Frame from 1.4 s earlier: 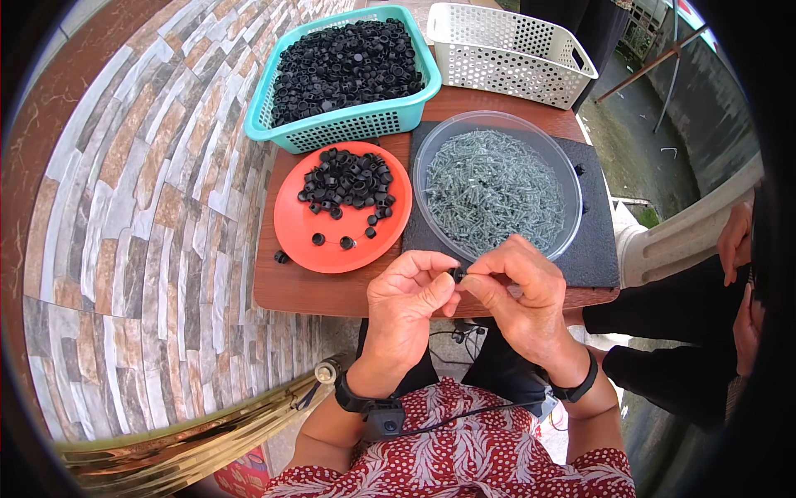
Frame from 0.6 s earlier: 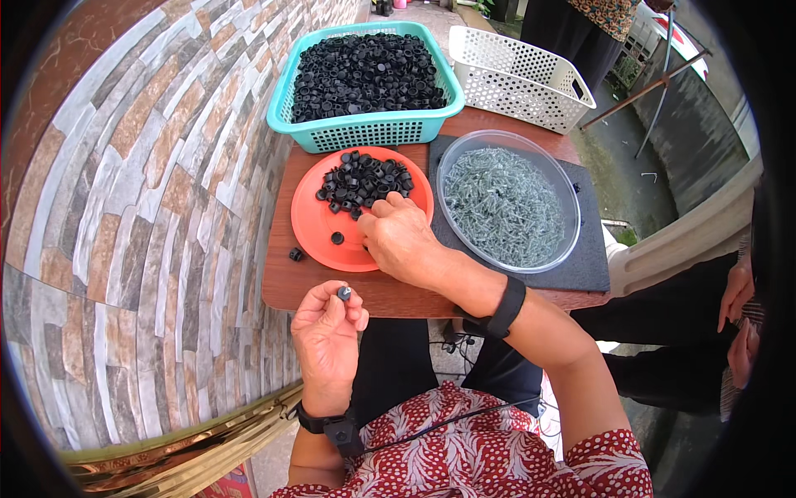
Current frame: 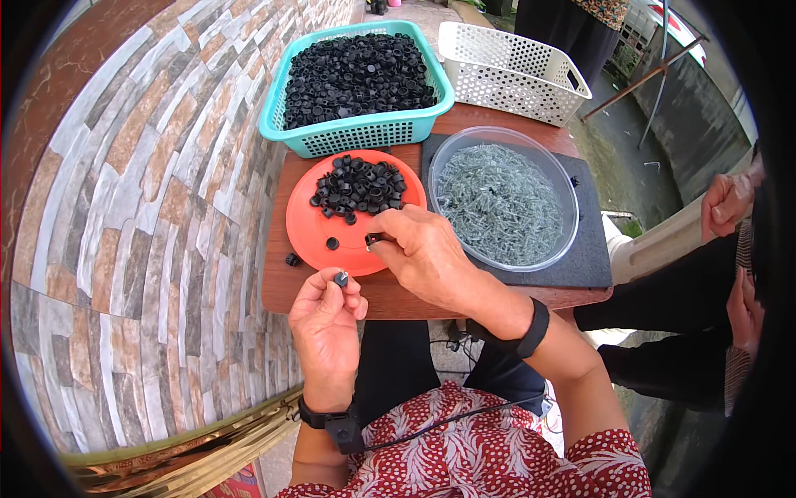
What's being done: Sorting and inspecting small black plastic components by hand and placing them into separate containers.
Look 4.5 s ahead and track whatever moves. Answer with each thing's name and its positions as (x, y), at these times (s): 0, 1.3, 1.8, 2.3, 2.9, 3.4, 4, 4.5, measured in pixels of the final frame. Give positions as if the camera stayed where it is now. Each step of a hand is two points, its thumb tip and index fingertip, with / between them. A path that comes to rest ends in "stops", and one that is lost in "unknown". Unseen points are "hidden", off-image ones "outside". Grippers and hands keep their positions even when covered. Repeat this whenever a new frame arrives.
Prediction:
small black plastic disc with metal pin: (341, 279) (508, 279) (516, 280) (520, 280) (523, 276) (511, 280) (515, 282) (518, 278)
black plastic cap: (373, 238) (531, 272) (540, 274) (533, 275) stops
left hand: (333, 283)/(339, 271) (504, 278)/(497, 262) (514, 284)/(506, 268) (522, 284)/(513, 267) (522, 286)/(518, 268) (511, 290)/(505, 270) (518, 291)/(510, 271) (520, 284)/(511, 265)
right hand: (384, 251)/(377, 240) (540, 271)/(519, 257) (535, 285)/(532, 259) (528, 287)/(530, 261) (527, 287)/(529, 262) (520, 289)/(527, 266) (521, 292)/(529, 272) (527, 290)/(532, 270)

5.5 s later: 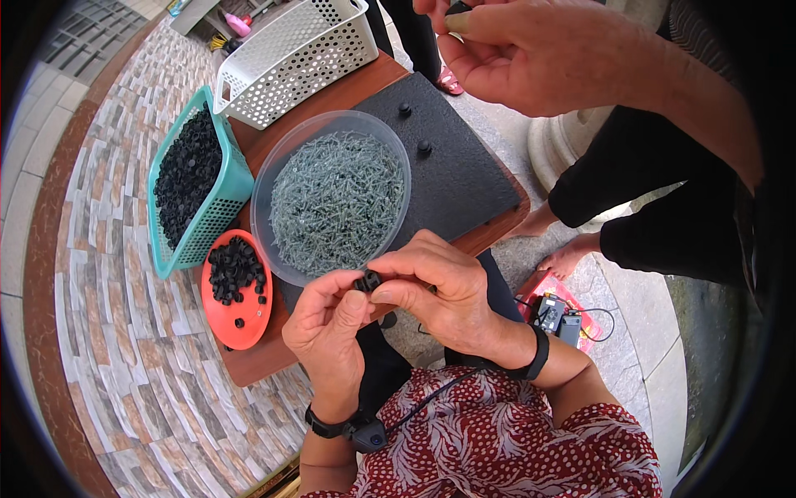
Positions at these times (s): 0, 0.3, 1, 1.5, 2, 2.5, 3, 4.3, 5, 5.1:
small black plastic disc with metal pin: (361, 284) (365, 289) (407, 279) (444, 295) (442, 299) (435, 293) (429, 290) (424, 276) (423, 261) hidden
black plastic cap: (372, 280) (377, 286) (420, 275) (456, 290) (452, 293) (444, 287) (437, 284) (432, 271) (429, 252) (431, 252)
left hand: (360, 292)/(352, 273) (367, 295)/(355, 275) (409, 286)/(392, 269) (453, 301)/(433, 286) (447, 299)/(428, 291) (441, 296)/(422, 288) (434, 290)/(416, 285) (421, 292)/(401, 268) (417, 273)/(386, 244) (420, 270)/(388, 240)
right hand: (381, 296)/(379, 267) (384, 302)/(383, 270) (421, 298)/(426, 260) (457, 305)/(465, 272) (450, 310)/(457, 278) (444, 303)/(447, 274) (437, 300)/(440, 271) (434, 291)/(435, 256) (441, 262)/(433, 232) (442, 259)/(433, 231)

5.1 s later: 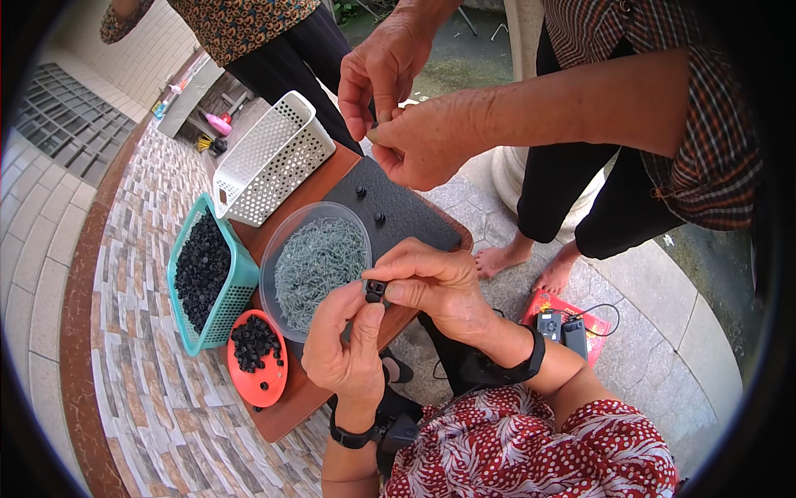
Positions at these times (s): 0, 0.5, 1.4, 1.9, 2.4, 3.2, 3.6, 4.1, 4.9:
black plastic cap: (376, 290) (374, 287) (368, 283) (349, 292) (343, 297) (338, 308) (335, 316) (338, 322) (316, 309)
left hand: (372, 304)/(343, 288) (377, 300)/(355, 285) (367, 296)/(347, 272) (336, 297)/(347, 275) (328, 303)/(343, 285) (335, 319)/(337, 294) (331, 320)/(335, 302) (337, 323)/(339, 308) (298, 313)/(316, 296)
right hand: (386, 293)/(370, 275) (383, 290)/(367, 275) (381, 286)/(365, 270) (356, 280)/(364, 291) (357, 293)/(364, 303) (352, 306)/(355, 304) (357, 320)/(359, 315) (362, 330)/(349, 316) (360, 311)/(359, 305)

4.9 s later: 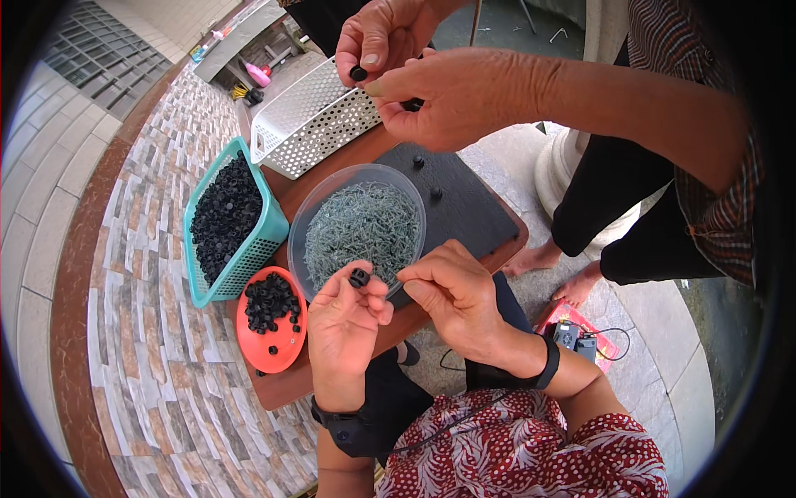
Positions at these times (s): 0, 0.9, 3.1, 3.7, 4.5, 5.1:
black plastic cap: (359, 278) (280, 124) hidden hidden hidden hidden
small black plastic disc with hole: hidden hidden (323, 342) (361, 332) (353, 327) (344, 272)
left hand: (340, 279)/(362, 263) (250, 112)/(259, 126) (305, 344)/(324, 332) (355, 335)/(364, 323) (343, 327)/(352, 320) (351, 276)/(344, 271)
right hand: (411, 288)/(412, 281) (479, 286)/(479, 280) (374, 336)/(365, 323) (381, 326)/(369, 316) (365, 262)/(359, 259) (288, 160)/(285, 128)

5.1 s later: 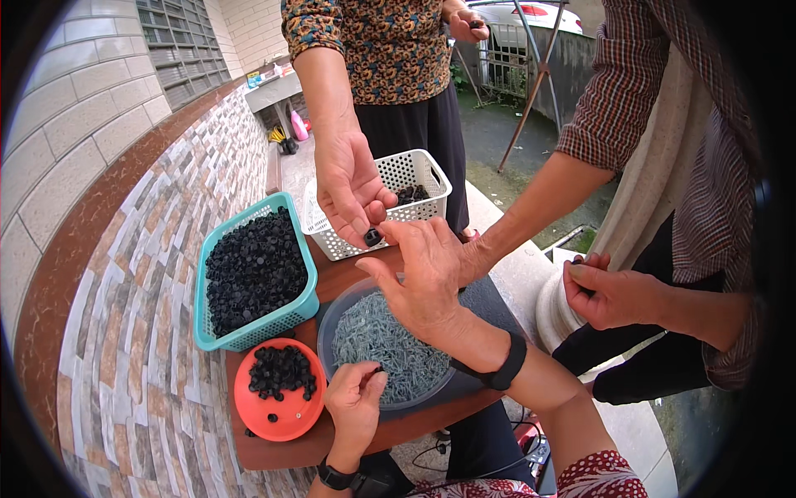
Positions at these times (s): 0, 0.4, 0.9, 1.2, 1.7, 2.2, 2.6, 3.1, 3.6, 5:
small black plastic disc with hole: (377, 370) (379, 373) hidden hidden hidden hidden hidden hidden hidden (391, 385)
black plastic cap with insert: (372, 237) (376, 247) (379, 349) (386, 350) (396, 349) (400, 357) (395, 354) (389, 345) (400, 342) (402, 330)
left hand: (384, 375)/(376, 369) (383, 380)/(376, 372) (359, 351)/(358, 336) (371, 352)/(363, 339) (380, 359)/(371, 343) (394, 365)/(387, 348) (392, 364)/(380, 348) (371, 348)/(382, 338) (382, 335)/(391, 340) (398, 335)/(393, 323)
right hand: (373, 261)/(387, 234) (372, 265)/(382, 241) (384, 365)/(380, 339) (387, 367)/(387, 340) (400, 359)/(394, 340) (401, 366)/(397, 347) (402, 369)/(398, 349) (426, 375)/(424, 346) (418, 358)/(416, 333) (409, 339)/(404, 326)

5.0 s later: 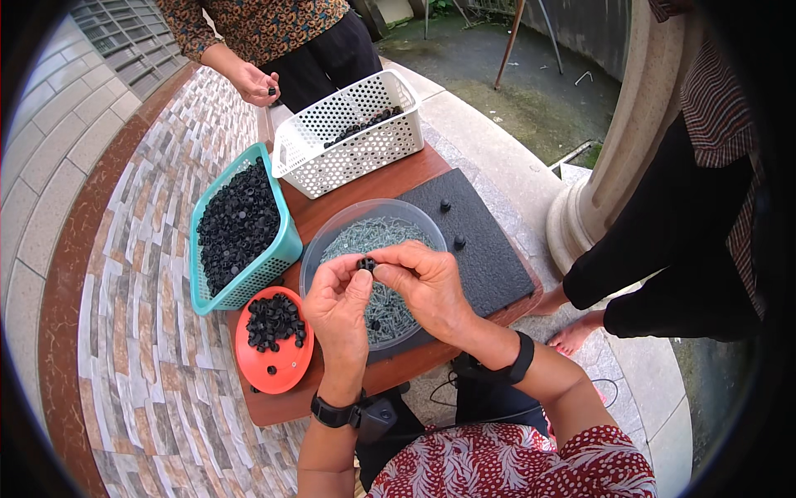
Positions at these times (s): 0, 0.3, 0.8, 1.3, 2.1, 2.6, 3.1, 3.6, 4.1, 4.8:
black plastic cap with insert: (366, 264) (361, 268) (359, 270) (334, 265) (257, 411) (317, 397) (341, 391) (358, 375) (258, 417) (260, 396)
left hand: (365, 270)/(360, 258) (355, 270)/(351, 259) (345, 272)/(356, 265) (323, 267)/(335, 264) (259, 411)/(258, 406) (325, 403)/(307, 387) (336, 395)/(331, 378) (344, 377)/(344, 366) (265, 415)/(257, 413) (257, 406)/(241, 400)
right hand: (380, 273)/(374, 259) (384, 282)/(376, 262) (386, 288)/(373, 270) (409, 280)/(393, 273) (461, 328)/(447, 322) (336, 396)/(321, 372) (356, 398)/(344, 379) (371, 384)/(362, 367) (385, 394)/(377, 374) (410, 384)/(399, 374)

